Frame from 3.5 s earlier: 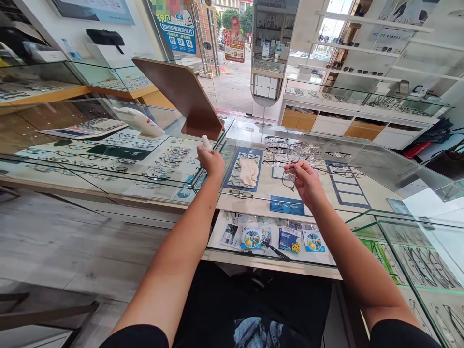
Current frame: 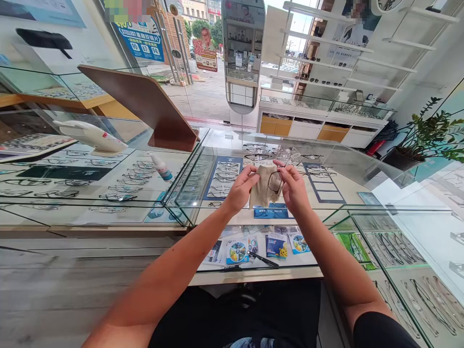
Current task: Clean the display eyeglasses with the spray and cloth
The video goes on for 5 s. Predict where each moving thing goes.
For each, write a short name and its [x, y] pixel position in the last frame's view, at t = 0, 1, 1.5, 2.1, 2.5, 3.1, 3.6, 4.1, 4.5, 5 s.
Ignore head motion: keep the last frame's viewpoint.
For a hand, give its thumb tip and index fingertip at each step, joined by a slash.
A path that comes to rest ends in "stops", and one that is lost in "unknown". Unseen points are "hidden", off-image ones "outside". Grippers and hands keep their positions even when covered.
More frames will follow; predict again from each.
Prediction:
beige cleaning cloth: [264, 187] [269, 199] [269, 194] [267, 190] [267, 187] [262, 189] stops
left hand: [264, 175]/[260, 175] [276, 187]/[273, 180] [279, 191]/[278, 187] [283, 193]/[275, 184] [281, 190]/[274, 184] [276, 183]/[268, 184] [270, 175]/[266, 187] [276, 187]/[273, 186] [272, 179]/[265, 186] [273, 193]/[269, 188]
right hand: [280, 168]/[282, 174] [278, 172]/[280, 177] [278, 172]/[280, 176] [276, 171]/[277, 176] [275, 172]/[276, 177] [271, 175]/[272, 180] [272, 175]/[272, 180] [275, 172]/[276, 176] [270, 176]/[270, 181] [272, 173]/[271, 178]

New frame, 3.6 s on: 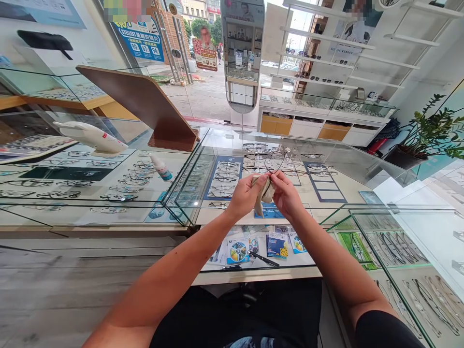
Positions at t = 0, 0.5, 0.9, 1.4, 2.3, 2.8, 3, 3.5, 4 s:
beige cleaning cloth: [262, 191] [263, 193] [261, 190] [261, 191] [244, 181] [239, 164] [237, 156] [249, 140] [245, 140]
thin-framed eyeglasses: [270, 172] [272, 172] [269, 173] [270, 174] [274, 154] [271, 120] [272, 124] [271, 133] [266, 131]
left hand: [270, 175]/[265, 187] [275, 186]/[273, 185] [272, 178]/[265, 186] [273, 192]/[269, 188] [238, 153]/[239, 167] unknown
right hand: [272, 175]/[272, 179] [275, 171]/[276, 175] [269, 175]/[270, 180] [272, 173]/[271, 177] [278, 150]/[278, 155] [282, 115]/[281, 129] [284, 123]/[281, 136] [277, 128]/[275, 144] [268, 129]/[269, 147]

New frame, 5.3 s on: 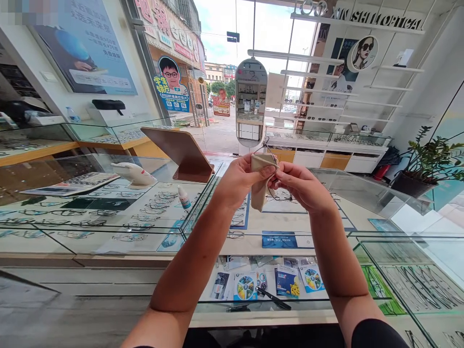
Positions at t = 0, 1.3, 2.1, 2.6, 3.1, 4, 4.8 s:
beige cleaning cloth: [262, 177] [266, 175] [263, 178] [261, 181] [232, 171] [251, 173] [225, 160]
thin-framed eyeglasses: [274, 176] [275, 169] [274, 170] [269, 170] [287, 171] [292, 189] [281, 155]
left hand: [283, 174]/[274, 165] [276, 164]/[275, 161] [272, 163]/[272, 166] [260, 145]/[260, 163] [239, 139]/[239, 165] [281, 195]/[279, 162] [269, 171]/[246, 137]
right hand: [276, 172]/[276, 182] [279, 174]/[280, 184] [278, 174]/[281, 184] [270, 175]/[272, 185] [291, 166]/[291, 179] [292, 182]/[293, 198] [299, 176]/[315, 144]

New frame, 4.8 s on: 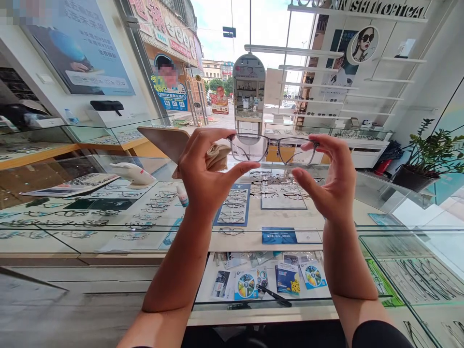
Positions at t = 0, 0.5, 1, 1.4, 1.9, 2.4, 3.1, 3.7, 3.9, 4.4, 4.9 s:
thin-framed eyeglasses: [273, 150] [276, 146] [274, 143] [271, 142] stops
left hand: [262, 167]/[238, 133] [261, 159]/[244, 131] [254, 156]/[240, 130] [255, 154]/[240, 129] [255, 153]/[239, 129] [257, 154]/[238, 128] [259, 154]/[237, 131] [258, 154]/[238, 130] [257, 153]/[238, 128] [258, 154]/[234, 125] [257, 154]/[228, 122]
right hand: [292, 172]/[308, 138] [295, 162]/[311, 135] [293, 160]/[306, 132] [295, 158]/[306, 134] [293, 157]/[302, 136] [293, 157]/[299, 137] [292, 157]/[299, 139] [293, 157]/[299, 139] [294, 157]/[302, 136] [292, 159]/[308, 133] [289, 161]/[305, 134]

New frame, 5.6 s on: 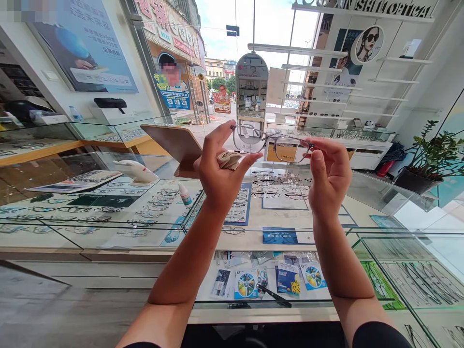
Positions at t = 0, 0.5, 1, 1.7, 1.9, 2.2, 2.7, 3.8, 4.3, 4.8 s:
beige cleaning cloth: [228, 159] [232, 161] [234, 161] [230, 161] [229, 160] [242, 167] [246, 170] [235, 183] stops
thin-framed eyeglasses: [271, 144] [275, 148] [277, 149] [276, 150] [276, 150] [279, 169] [282, 179] [321, 183] [318, 186] [319, 187]
left hand: [259, 153]/[235, 124] [266, 157]/[240, 126] [267, 158]/[243, 128] [270, 162]/[241, 135] [267, 163]/[240, 135] [274, 181]/[260, 145] [275, 185]/[267, 149] [239, 184]/[237, 182] stops
right hand: [315, 154]/[308, 143] [318, 152]/[312, 144] [320, 153]/[314, 145] [317, 152]/[317, 147] [315, 153]/[313, 149] [291, 166]/[291, 167] [284, 179]/[284, 184] [324, 172]/[322, 174] [320, 170]/[316, 174] unknown

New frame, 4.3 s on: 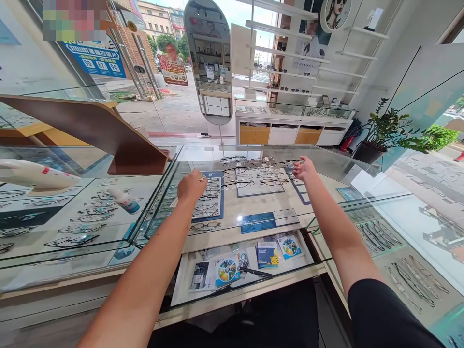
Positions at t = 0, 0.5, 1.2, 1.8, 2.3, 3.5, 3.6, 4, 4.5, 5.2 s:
beige cleaning cloth: [202, 178] [201, 178] [201, 179] [202, 179] [200, 179] [225, 205] [226, 206] [227, 204] [222, 202] [220, 198]
black round-framed eyeglasses: [291, 162] [291, 162] [291, 162] [291, 162] hidden [248, 196] [248, 198] [246, 202] [239, 197] [242, 194]
left hand: [204, 179]/[202, 177] [205, 179]/[202, 178] [205, 179]/[203, 179] [204, 179]/[203, 180] [203, 180]/[203, 180] [248, 201]/[243, 194] [249, 201]/[244, 196] [247, 202]/[243, 199] [239, 198]/[233, 197] [229, 194]/[230, 194]

